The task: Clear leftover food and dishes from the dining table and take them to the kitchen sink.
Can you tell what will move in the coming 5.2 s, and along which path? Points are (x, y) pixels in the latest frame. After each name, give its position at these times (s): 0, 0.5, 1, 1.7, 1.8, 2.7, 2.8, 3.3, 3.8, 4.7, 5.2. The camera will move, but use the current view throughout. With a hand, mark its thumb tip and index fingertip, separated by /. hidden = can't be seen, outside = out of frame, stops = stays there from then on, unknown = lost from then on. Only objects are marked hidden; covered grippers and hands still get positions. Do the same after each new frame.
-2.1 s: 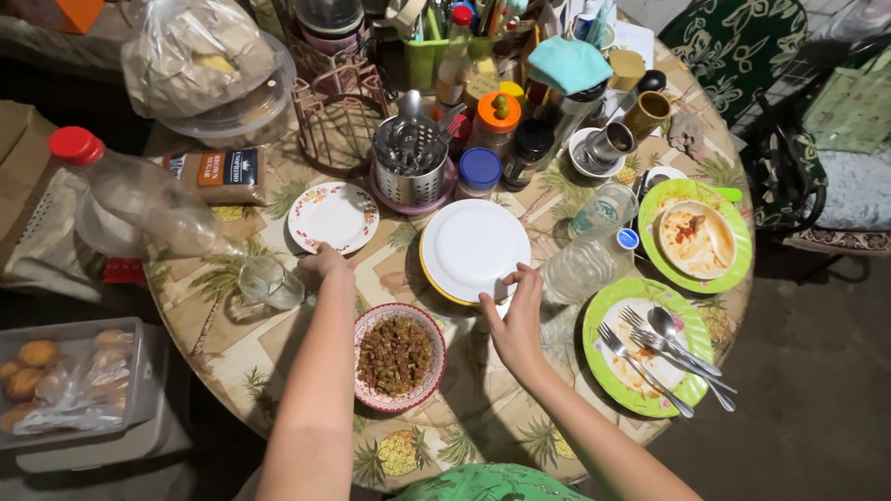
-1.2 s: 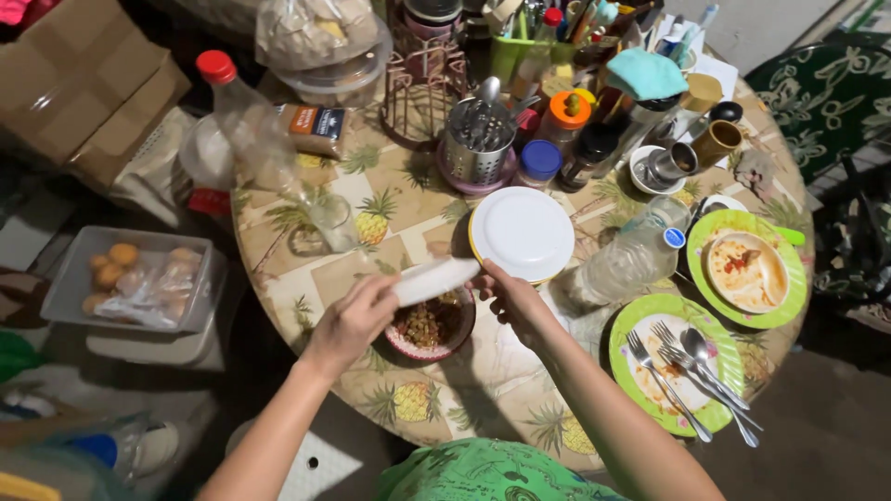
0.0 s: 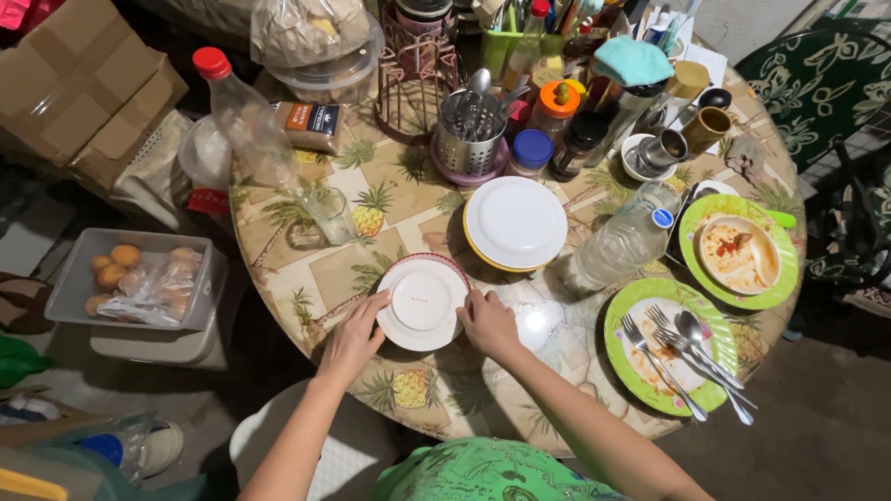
small white floral plate: (422, 305) (422, 299) (412, 265) (409, 210) (409, 210) (401, 214) stops
red-rimmed bowl of leftovers: (426, 260) (446, 261) (428, 229) (428, 242) (428, 243) (379, 248) stops
green-rimmed plate: (671, 347) (671, 347) (671, 347) (671, 347) (671, 347) (671, 347) (671, 347) (657, 355) (658, 355) (721, 310) (721, 257)
sauce-stained white bowl: (739, 255) (739, 255) (739, 255) (739, 255) (739, 255) (739, 255) (739, 255) (739, 255) (739, 255) (756, 223) (768, 219)
bunch of forks and spoons: (688, 358) (688, 358) (688, 358) (688, 358) (688, 358) (688, 358) (688, 358) (683, 368) (685, 368) (754, 309) (724, 248)
left hand: (379, 326)/(386, 299) (378, 332)/(378, 292) (388, 268)/(382, 254) (387, 210)/(367, 202) (390, 208)/(360, 195) (592, 330)/(591, 326) (607, 348)/(602, 343) (609, 374)/(588, 369) (611, 367)/(605, 360) (682, 337)/(667, 329) (692, 277)/(685, 273)
right hand: (459, 309)/(471, 308) (466, 308)/(480, 295) (444, 287)/(459, 271) (446, 256)/(451, 237) (457, 270)/(453, 258) (687, 352)/(676, 348) (714, 364)/(708, 361) (735, 377)/(735, 369) (752, 322)/(752, 322) (794, 233)/(794, 238) (803, 226)/(803, 230)

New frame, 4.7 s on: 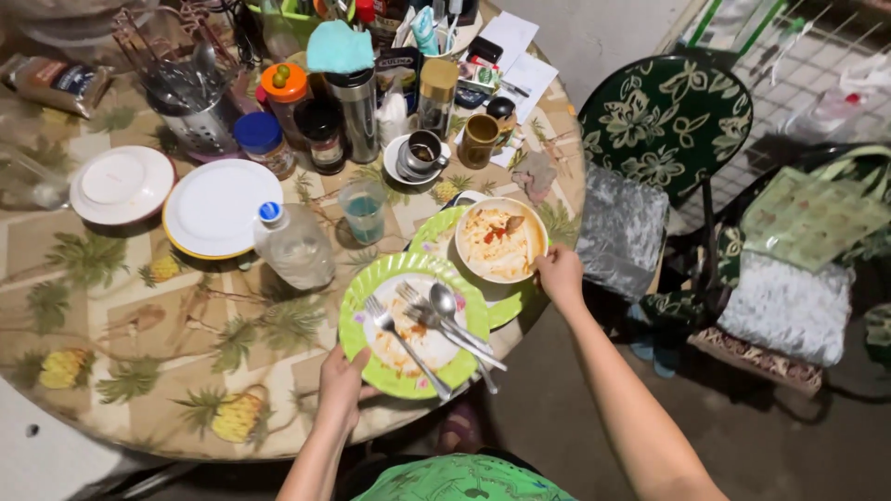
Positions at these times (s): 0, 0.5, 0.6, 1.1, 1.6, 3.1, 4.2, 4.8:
green-rimmed plate: (414, 326) (454, 271) (454, 269) (464, 272) (469, 271) (480, 289) outside outside
sauce-stained white bowl: (501, 241) (500, 236) (492, 240) (465, 268) (466, 270) (461, 293) outside outside
bunch of forks and spoons: (439, 328) (447, 262) (444, 261) (533, 255) (531, 254) (523, 272) outside outside
dark cutting board with white handle: (464, 200) (464, 200) (464, 200) (464, 200) (464, 200) (465, 216) outside outside
left hand: (367, 350)/(368, 340) (422, 290)/(424, 285) (424, 289)/(426, 284) (411, 297)/(411, 301) (422, 295)/(422, 298) (427, 324)/(410, 326) outside outside
right hand: (540, 256)/(542, 262) (537, 249)/(540, 253) (530, 252)/(531, 255) (503, 274)/(507, 274) (503, 276)/(511, 273) (494, 237)/(500, 220) outside outside

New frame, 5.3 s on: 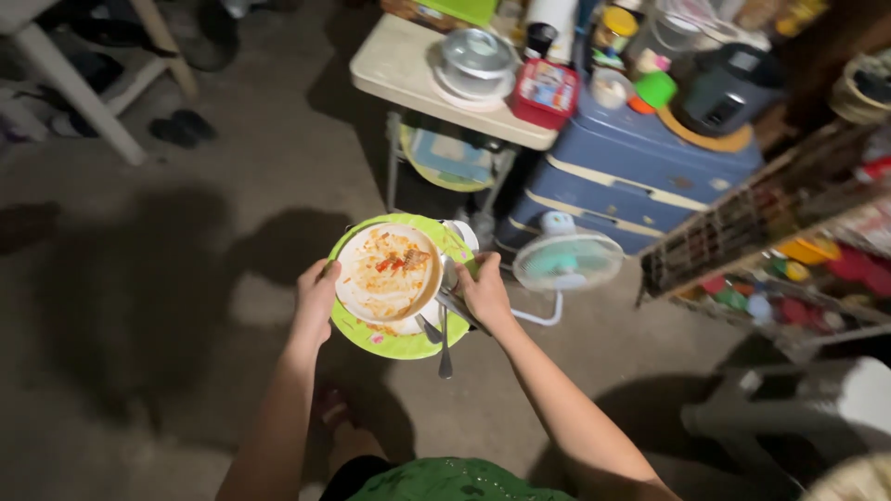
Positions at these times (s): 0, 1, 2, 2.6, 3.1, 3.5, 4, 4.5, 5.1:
green-rimmed plate: (401, 287) (249, 111) outside outside outside outside outside outside outside
sauce-stained white bowl: (388, 273) (235, 98) outside outside outside outside outside outside outside
bunch of forks and spoons: (445, 313) (289, 129) outside outside outside outside outside outside outside
dark cutting board with white handle: (462, 234) (274, 46) outside outside outside outside outside outside outside
left hand: (337, 262)/(346, 262) (185, 90)/(196, 96) outside outside outside outside outside outside outside
right hand: (458, 263)/(480, 258) (294, 90)/(317, 87) outside outside outside outside outside outside outside

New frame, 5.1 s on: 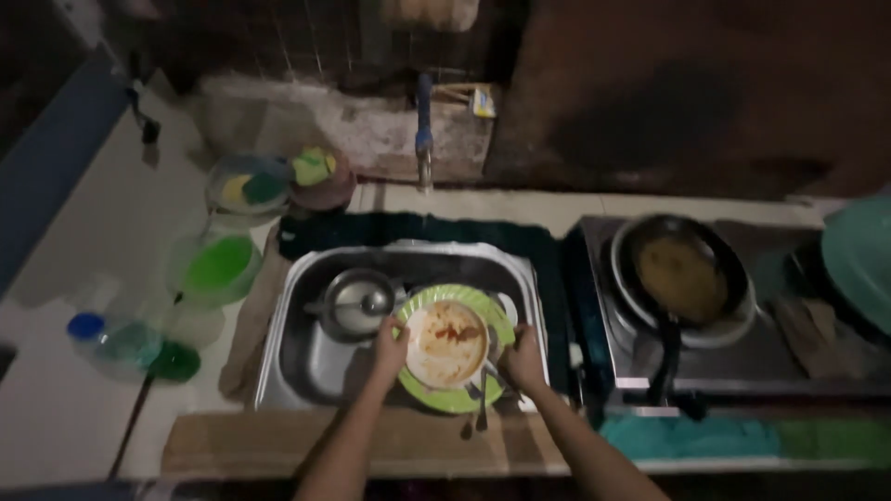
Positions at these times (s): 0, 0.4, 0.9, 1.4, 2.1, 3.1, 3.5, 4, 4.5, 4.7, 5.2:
green-rimmed plate: (454, 349) (445, 210) (451, 125) (483, 336) stops
sauce-stained white bowl: (444, 344) (439, 206) (447, 126) (429, 52) outside outside outside outside outside outside outside
bunch of forks and spoons: (484, 384) (472, 226) (472, 138) (507, 357) stops
dark cutting board with white handle: (505, 308) (486, 173) (483, 93) (540, 298) stops
pink dish with yellow-green sponge: (315, 168) (315, 168) (315, 168) (315, 168) (315, 168) outside outside (457, 183) stops
clear round plastic lid: (323, 188) (323, 188) (323, 188) (323, 188) (323, 188) (323, 188) (323, 188) outside outside outside (460, 185)
left hand: (410, 331)/(403, 328) (409, 199)/(404, 196) (422, 114)/(417, 113) (410, 43)/(407, 38) outside outside outside outside outside outside outside
right hand: (510, 346)/(517, 329) (480, 205)/(497, 190) (484, 121)/(496, 114) (454, 42)/(460, 44) outside outside outside outside outside outside outside

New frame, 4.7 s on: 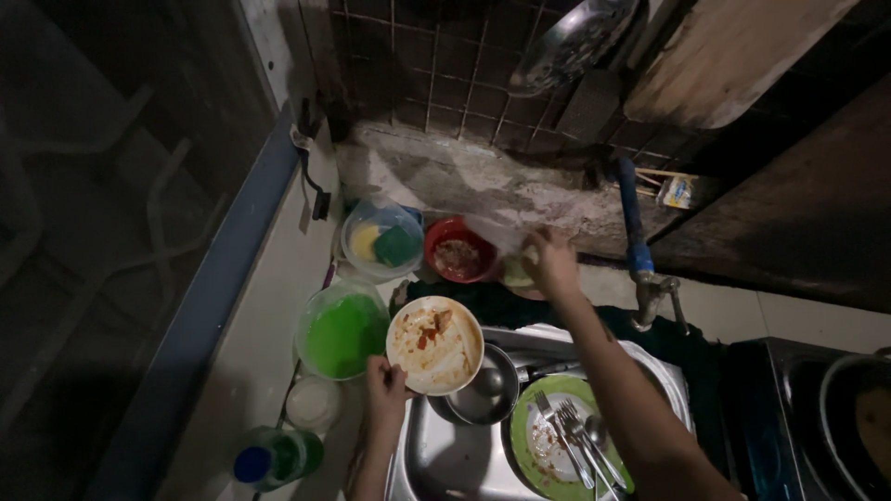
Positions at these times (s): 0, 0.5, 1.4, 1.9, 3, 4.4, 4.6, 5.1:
sauce-stained white bowl: (434, 345) (473, 291) (500, 249) (514, 262) outside outside (541, 421) (541, 421)
clear round plastic lid: (501, 234) (527, 264) stops
metal faucet lever: (678, 306) (678, 306) (678, 306) (678, 306) outside (667, 289) stops
left hand: (402, 366)/(397, 365) (448, 306)/(447, 295) (480, 240)/(473, 228) (484, 264)/(484, 250) outside outside outside outside
right hand: (520, 260)/(524, 247) (488, 302)/(480, 275) (515, 252)/(500, 231) (548, 242)/(546, 215) outside outside outside outside

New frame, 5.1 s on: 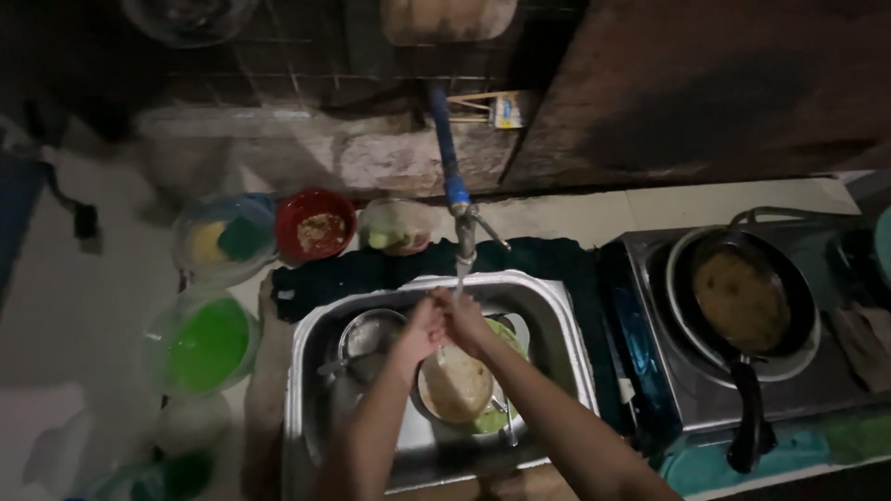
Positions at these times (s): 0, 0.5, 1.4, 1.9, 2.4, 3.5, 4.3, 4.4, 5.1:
pink dish with yellow-green sponge: (394, 227) (394, 227) (394, 227) (394, 227) (32, 125) (280, 189) stops
clear round plastic lid: (395, 224) (395, 224) outside outside (300, 201) stops
metal faucet lever: (490, 231) (490, 231) (490, 231) (490, 231) (490, 231) (490, 231) (387, 337) (484, 389) (872, 382)
left hand: (440, 290)/(455, 298) (307, 293)/(313, 292) (14, 248)/(15, 250) outside outside outside (382, 388)/(394, 374) (510, 459)/(509, 444) (777, 486)/(758, 484)
right hand: (440, 291)/(430, 310) (296, 293)/(303, 291) outside outside (47, 115)/(72, 119) outside (379, 363)/(359, 382) (450, 396)/(427, 408) outside

